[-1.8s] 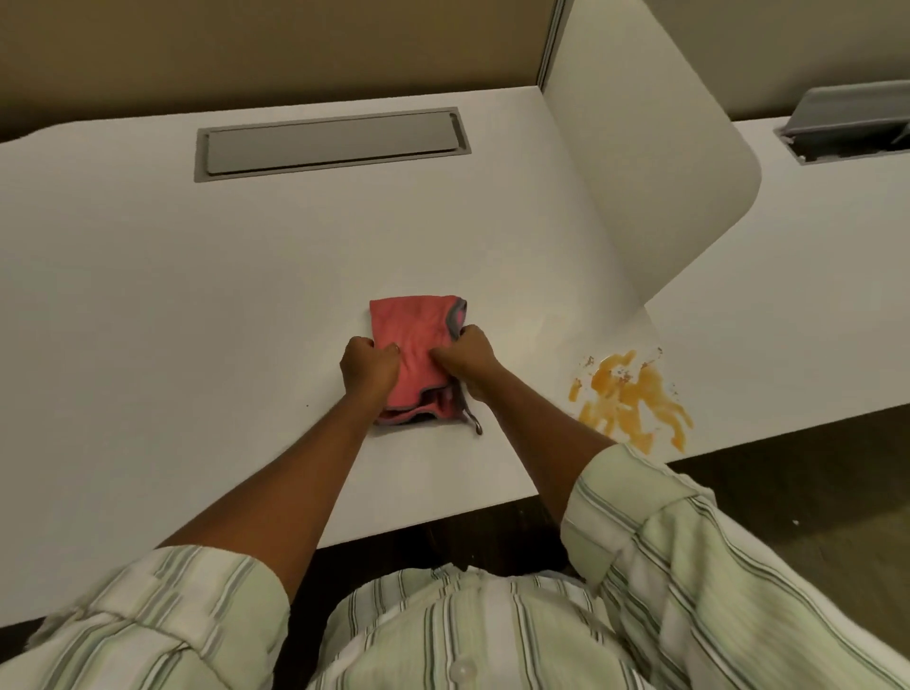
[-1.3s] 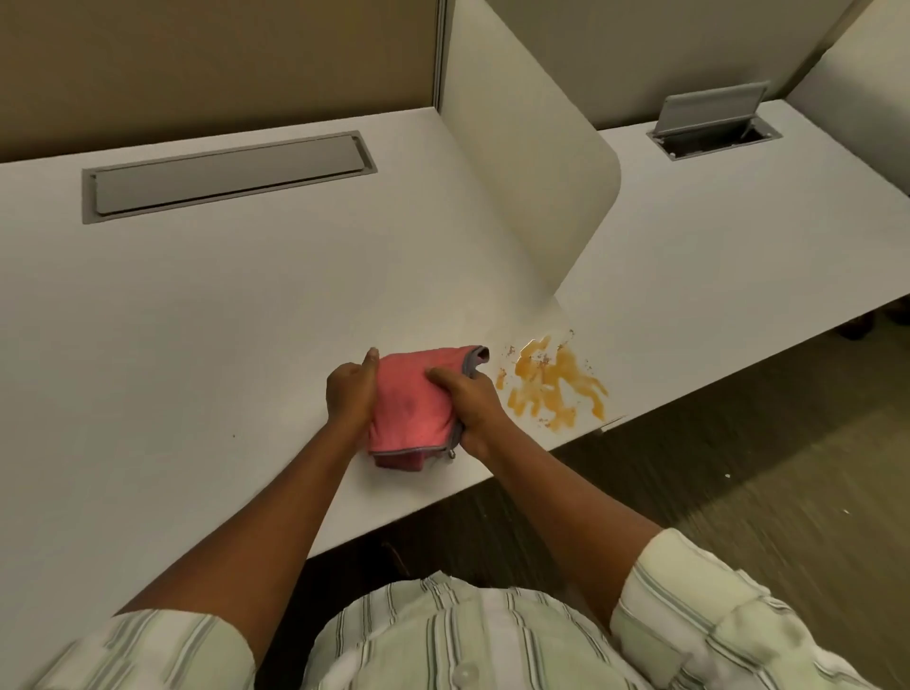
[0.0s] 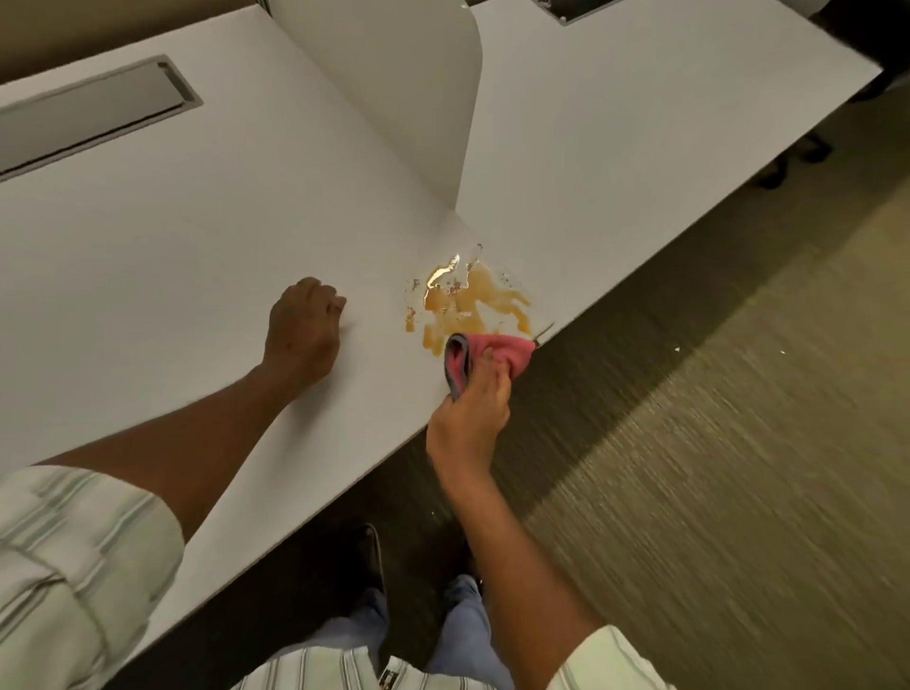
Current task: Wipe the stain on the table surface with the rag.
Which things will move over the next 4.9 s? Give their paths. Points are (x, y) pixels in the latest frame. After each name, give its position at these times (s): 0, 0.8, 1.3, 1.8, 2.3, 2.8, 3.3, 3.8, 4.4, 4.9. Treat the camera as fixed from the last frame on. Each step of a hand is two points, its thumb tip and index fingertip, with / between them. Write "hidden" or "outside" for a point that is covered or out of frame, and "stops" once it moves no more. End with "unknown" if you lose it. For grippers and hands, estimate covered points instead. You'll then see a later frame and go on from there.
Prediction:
pink rag with gray trim: (486, 359) (451, 367) (439, 369) (433, 363) (435, 343) (434, 316) (426, 325) (409, 294) (415, 275) (434, 251)
right hand: (458, 399)/(481, 348) (424, 396)/(445, 350) (405, 389)/(424, 351) (398, 381)/(419, 343) (397, 339)/(403, 297) (398, 307)/(402, 281) (387, 316)/(393, 300) (372, 279)/(386, 253) (392, 272)/(419, 237) (406, 252)/(432, 215)

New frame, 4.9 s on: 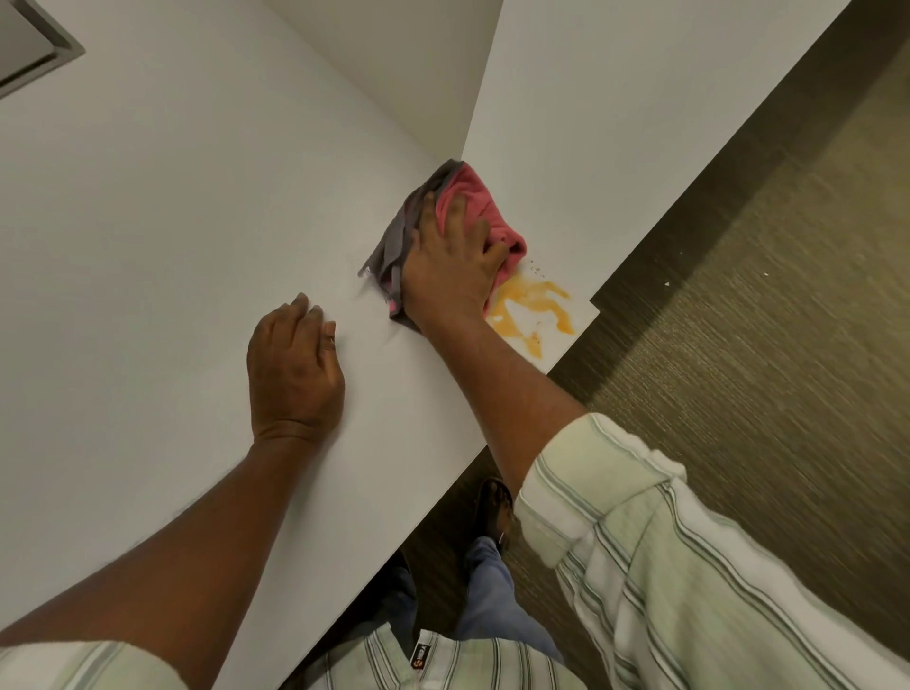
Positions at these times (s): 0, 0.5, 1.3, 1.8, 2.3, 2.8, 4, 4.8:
pink rag with gray trim: (448, 242) (457, 246) (484, 265) (496, 292) (501, 346) (540, 342) (530, 320) (498, 263)
right hand: (414, 246)/(439, 193) (429, 262)/(456, 216) (478, 264)/(500, 240) (487, 279)/(504, 263) (495, 322)/(504, 321) (539, 323)/(557, 309) (531, 292)/(522, 263) (491, 238)/(478, 220)

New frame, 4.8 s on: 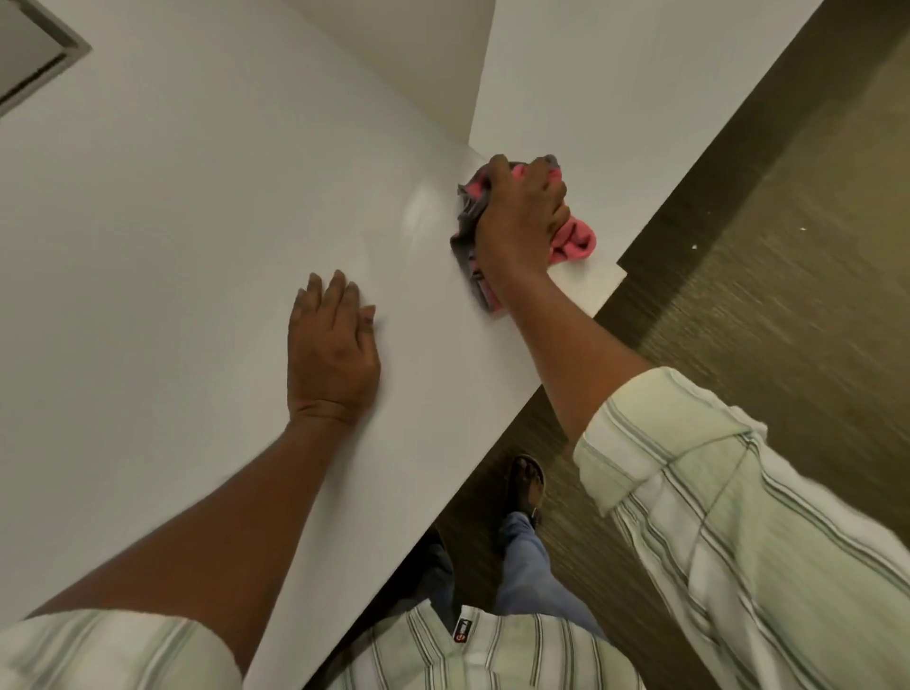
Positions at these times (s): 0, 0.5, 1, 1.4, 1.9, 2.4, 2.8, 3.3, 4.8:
pink rag with gray trim: (518, 230) (518, 292) (479, 289) (551, 232) (515, 290) (433, 241) (494, 233) (517, 305) (441, 332)
left hand: (357, 307)/(345, 289) (354, 307)/(341, 288) (351, 306)/(341, 287) (351, 307)/(341, 289) (349, 306)/(340, 288) (345, 304)/(334, 286) (351, 303)/(328, 286) (336, 305)/(318, 291) (300, 318)/(266, 303)
right hand: (509, 204)/(494, 186) (478, 260)/(490, 255) (442, 267)/(446, 261) (539, 192)/(542, 186) (488, 255)/(487, 250) (389, 219)/(400, 210) (469, 192)/(473, 186) (491, 272)/(488, 266) (412, 332)/(395, 313)

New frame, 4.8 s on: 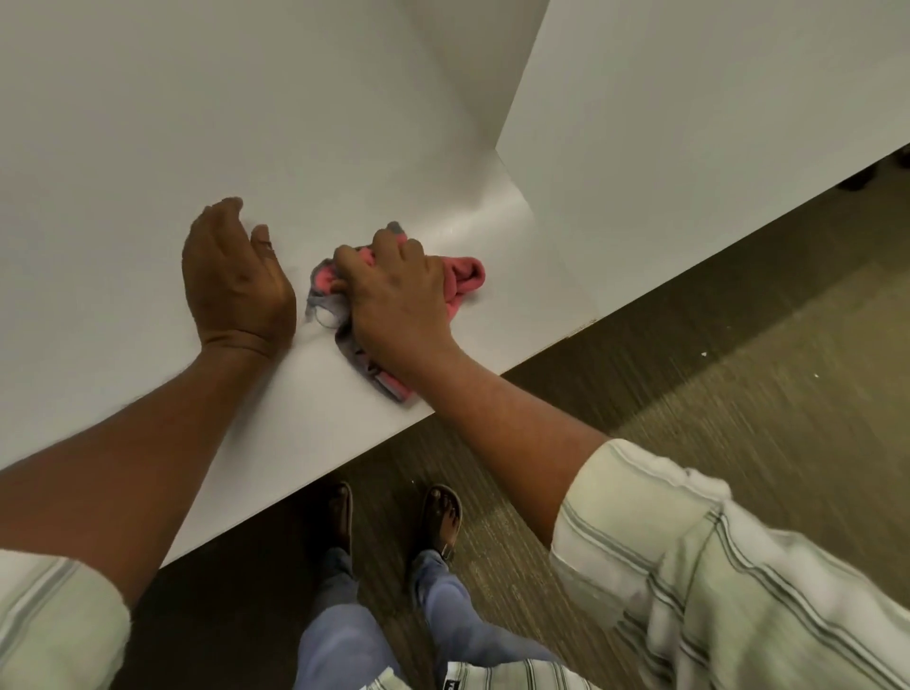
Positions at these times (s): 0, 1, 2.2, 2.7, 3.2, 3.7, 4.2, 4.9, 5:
pink rag with gray trim: (391, 302) (505, 302) (506, 193) (569, 250) (551, 319) (496, 269) (623, 246) (459, 207) (482, 203)
left hand: (251, 228)/(227, 205) (285, 288)/(276, 278) (282, 292)/(273, 277) (282, 288)/(278, 282) (287, 294)/(277, 285) stops
right hand: (359, 288)/(352, 266) (474, 255)/(491, 245) (489, 178)/(478, 146) (546, 232)/(545, 202) (527, 307)/(515, 278) (469, 252)/(453, 224) (615, 228)/(610, 191) (437, 193)/(419, 167) (460, 188)/(444, 161)

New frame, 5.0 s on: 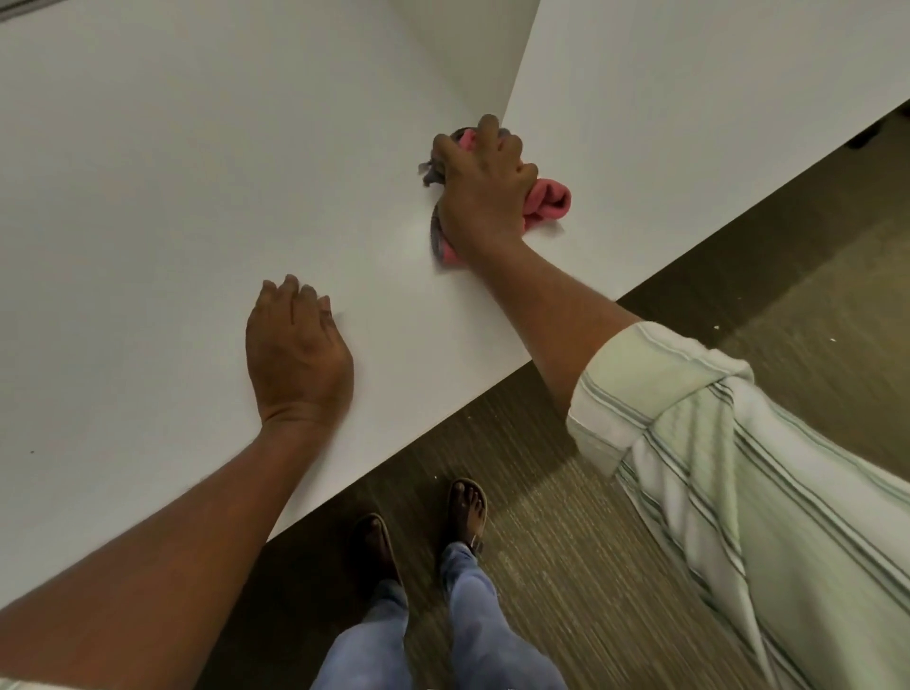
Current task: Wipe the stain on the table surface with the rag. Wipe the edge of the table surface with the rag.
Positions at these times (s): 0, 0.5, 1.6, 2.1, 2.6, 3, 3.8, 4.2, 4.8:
pink rag with gray trim: (491, 196) (589, 246) hidden hidden (531, 416) (503, 403) (549, 353) (514, 393) (538, 375)
left hand: (310, 303)/(299, 294) (312, 301)/(300, 298) (377, 328)/(362, 326) unknown
right hand: (468, 184)/(449, 158) (577, 223)/(571, 199) unknown

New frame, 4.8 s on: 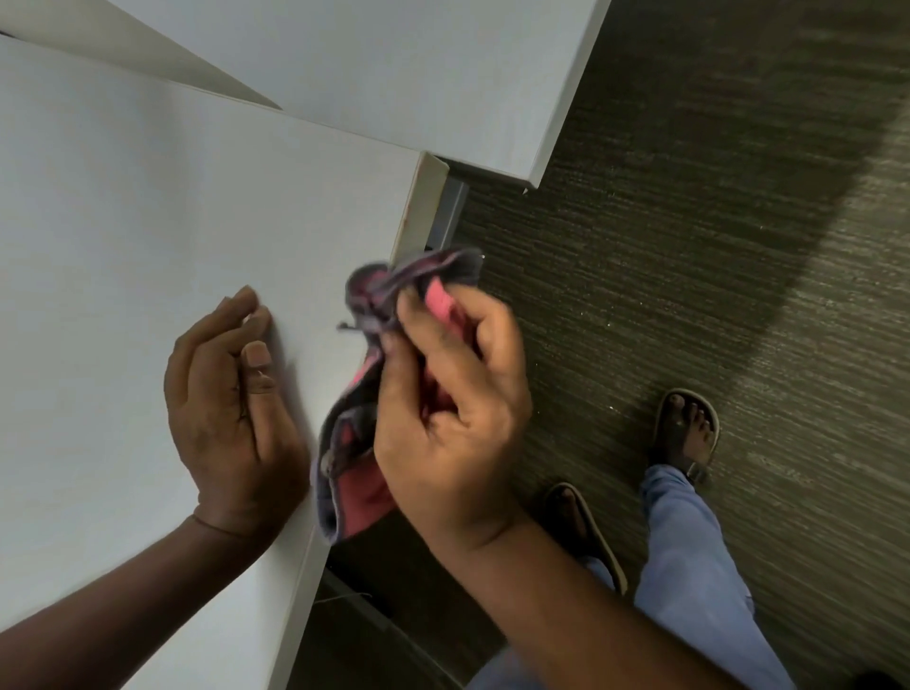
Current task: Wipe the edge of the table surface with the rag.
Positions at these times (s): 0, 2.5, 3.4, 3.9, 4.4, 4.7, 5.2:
pink rag with gray trim: (387, 384) hidden (597, 125) (526, 89) (403, 144) (344, 114) (415, 142)
left hand: (236, 344)/(253, 321) (242, 339)/(263, 310) (264, 309)/(252, 302) (264, 312)/(236, 311) (257, 299)/(238, 309) (261, 299)/(237, 307) (263, 311)/(236, 303)

